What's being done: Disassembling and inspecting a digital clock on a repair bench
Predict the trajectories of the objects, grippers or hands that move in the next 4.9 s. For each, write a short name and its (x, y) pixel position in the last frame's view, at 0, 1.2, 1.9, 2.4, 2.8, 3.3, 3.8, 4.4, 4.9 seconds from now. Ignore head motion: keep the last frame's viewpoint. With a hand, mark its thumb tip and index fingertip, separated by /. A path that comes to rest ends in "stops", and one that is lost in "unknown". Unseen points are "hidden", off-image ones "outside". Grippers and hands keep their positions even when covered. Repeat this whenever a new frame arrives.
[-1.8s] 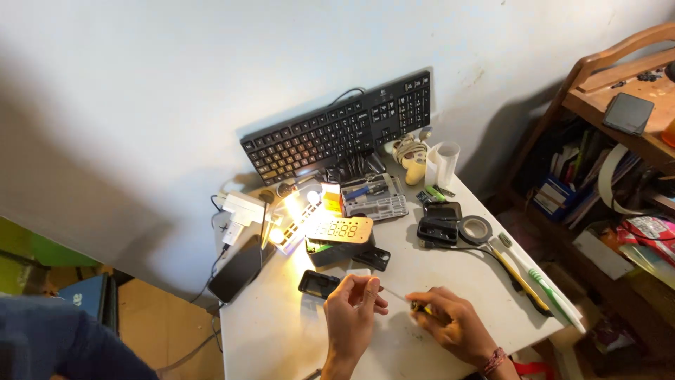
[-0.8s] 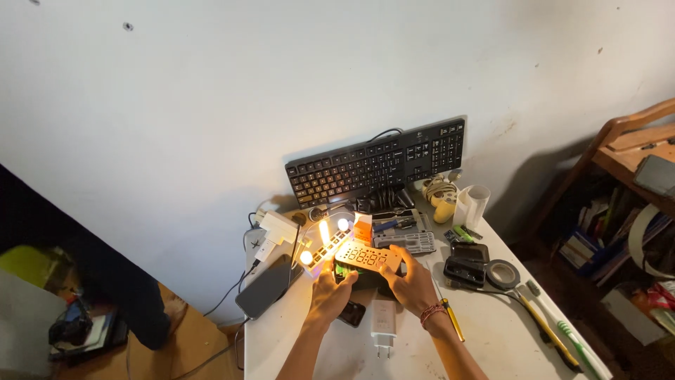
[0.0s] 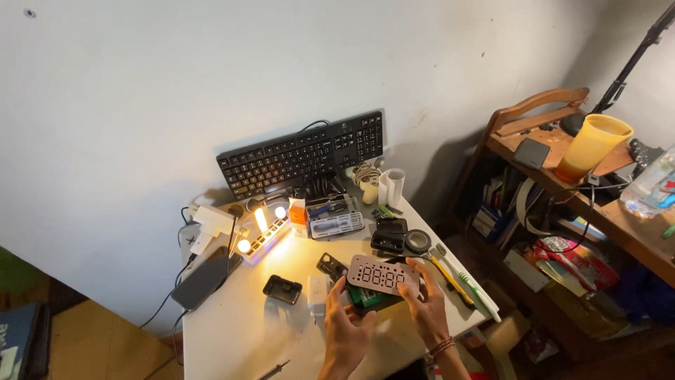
clock faceplate with digit cutouts: (382, 277) (377, 299) (371, 293) stops
black clock body with green circuit board: (377, 294) (374, 308) (371, 302) stops
left hand: (373, 313)/(343, 278) (358, 329)/(340, 286) (360, 322)/(345, 288) (359, 322)/(347, 290) (363, 322)/(347, 289) (357, 309)/(348, 287) stops
right hand: (400, 285)/(405, 260) (387, 328)/(389, 282) (382, 311)/(379, 277) (386, 304)/(379, 279) (385, 308)/(384, 273) (386, 308)/(382, 276) (387, 306)/(382, 274) (392, 300)/(388, 268) (394, 290)/(388, 278)

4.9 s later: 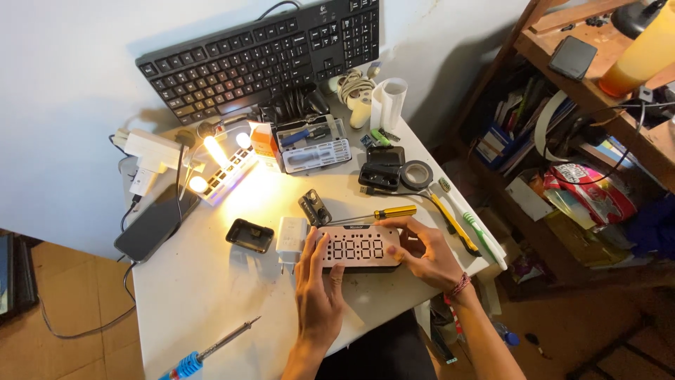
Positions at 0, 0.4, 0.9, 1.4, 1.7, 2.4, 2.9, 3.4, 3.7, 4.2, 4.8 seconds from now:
clock faceplate with digit cutouts: (358, 248) (358, 266) (360, 257) (366, 246) (362, 247) (364, 248) (366, 251) (368, 259) (370, 263) (370, 266) (363, 258)
black clock body with green circuit board: (359, 259) (362, 268) (367, 265) (367, 261) (363, 258) (364, 256) (366, 255) (365, 243) (365, 244) (365, 247) (359, 249)
left hand: (338, 263)/(327, 237) (330, 261)/(326, 254) (370, 303)/(356, 243) (339, 288)/(359, 235) (341, 277)/(333, 228) (359, 268)/(339, 228) (345, 255)/(324, 227) (341, 263)/(330, 234) (349, 261)/(329, 228) (348, 260)/(333, 235) (328, 250)/(327, 229)
right hand: (385, 245)/(378, 227) (382, 262)/(391, 268) (377, 263)/(379, 230) (389, 238)/(386, 219) (391, 244)/(387, 226) (373, 274)/(381, 225) (375, 279)/(384, 226) (400, 245)/(395, 214) (399, 247)/(395, 215) (396, 247)/(394, 223) (383, 252)/(381, 217)

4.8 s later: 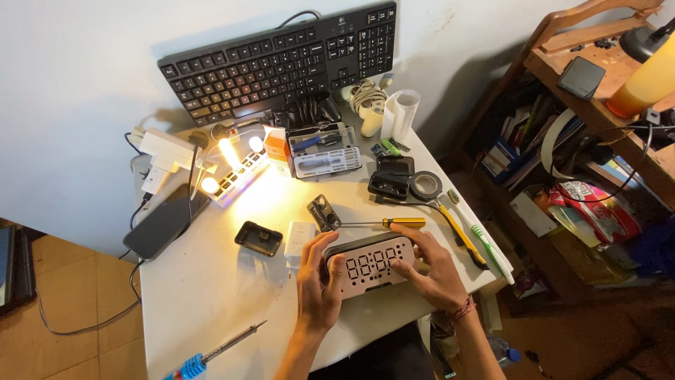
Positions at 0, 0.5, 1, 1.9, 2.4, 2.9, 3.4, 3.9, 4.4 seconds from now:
clock faceplate with digit cutouts: (372, 265) (372, 254) (377, 241) (416, 213) (410, 214) (413, 204) (410, 220) (408, 236) (393, 241)
black clock body with green circuit board: (369, 256) (371, 267) (375, 263) (375, 259) (376, 260) (376, 260) (377, 257) (403, 248) (408, 247)
left hand: (339, 256)/(337, 235) (372, 277)/(341, 235) (336, 256)/(343, 237) (362, 268)/(367, 258) (369, 271)/(377, 260) (342, 288)/(337, 252) (338, 280)/(340, 269) (370, 249)/(370, 251) (376, 250)/(378, 247)
right hand: (393, 261)/(391, 225) (389, 271)/(392, 233) (418, 247)/(397, 235) (454, 234)/(440, 255) (452, 231)/(433, 248) (439, 232)/(431, 220) (432, 238)/(432, 241) (431, 246)/(430, 246) (423, 255)/(421, 249)

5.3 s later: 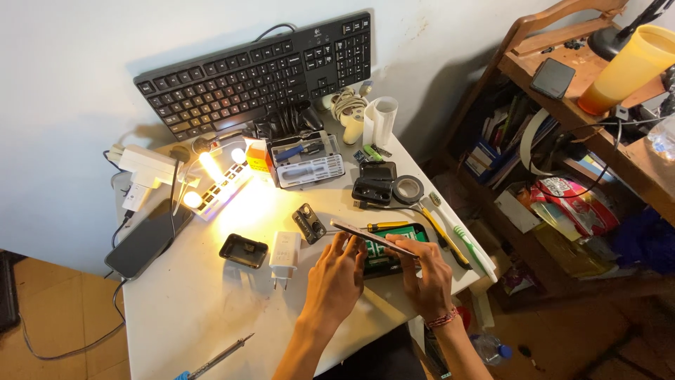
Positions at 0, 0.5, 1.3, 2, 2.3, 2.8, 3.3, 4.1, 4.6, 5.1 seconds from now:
small black strip: hidden hidden hidden (328, 251) (325, 242) (313, 256) (322, 264) (332, 258) (331, 262) (325, 265)
left hand: (362, 256)/(362, 246) (350, 267)/(361, 250) (329, 259)/(333, 262) (330, 260)/(331, 256) (324, 258)/(329, 248) (329, 260)/(320, 275) (337, 263)/(323, 277) (340, 262)/(322, 259) (336, 262)/(318, 265) (326, 275)/(322, 246)

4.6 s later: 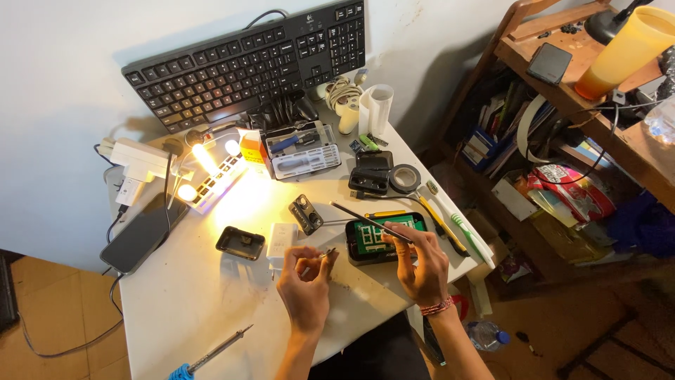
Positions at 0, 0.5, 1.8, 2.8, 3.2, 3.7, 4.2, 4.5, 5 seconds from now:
clock faceplate with digit cutouts: (372, 223) (372, 224) (373, 223) (372, 223) (370, 223) (358, 225) (351, 220) (346, 219) (345, 227)
small black strip: (329, 253) (323, 256) (333, 285) (333, 272) (350, 268) hidden hidden hidden hidden
left hand: (333, 253)/(316, 256) (324, 266)/(319, 238) (324, 282)/(324, 286) (318, 274)/(332, 283) (337, 251)/(323, 255) (355, 237)/(354, 227) (352, 235)/(346, 223) (340, 231)/(341, 222) (340, 232)/(337, 235)
right hand: (396, 237)/(391, 227) (396, 238)/(392, 230) (397, 238)/(391, 229) (396, 238)/(391, 229) (393, 239)/(390, 227) (393, 240)/(378, 236) (367, 259)/(361, 255) (374, 259)/(376, 259) (423, 234)/(422, 227)

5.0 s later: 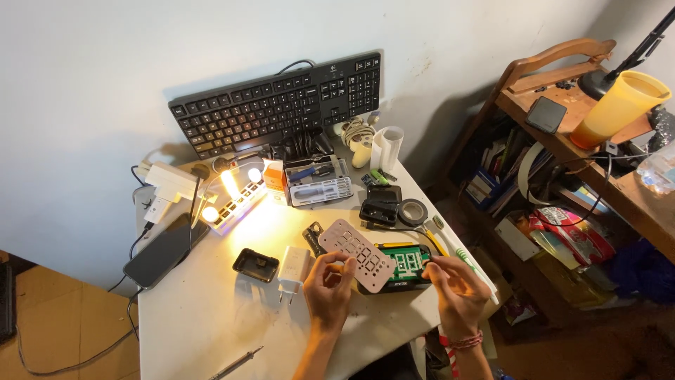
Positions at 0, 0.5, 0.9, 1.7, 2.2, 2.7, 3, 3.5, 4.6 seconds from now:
clock faceplate with digit cutouts: (358, 255) (361, 258) (361, 259) (362, 264) (371, 257) stops
left hand: (353, 260)/(350, 262) (358, 263)/(353, 263) (359, 263)/(354, 263) (355, 263)/(356, 263) (385, 289)/(368, 248) (387, 291)/(372, 248) (397, 294)/(371, 248) stops
right hand: (431, 266)/(431, 259) (469, 246)/(479, 226) (480, 241)/(486, 243) (421, 289)/(422, 274) (428, 286)/(427, 281) (424, 274)/(425, 269) (421, 268)/(425, 272) (423, 268)/(429, 273) (430, 268)/(429, 272)

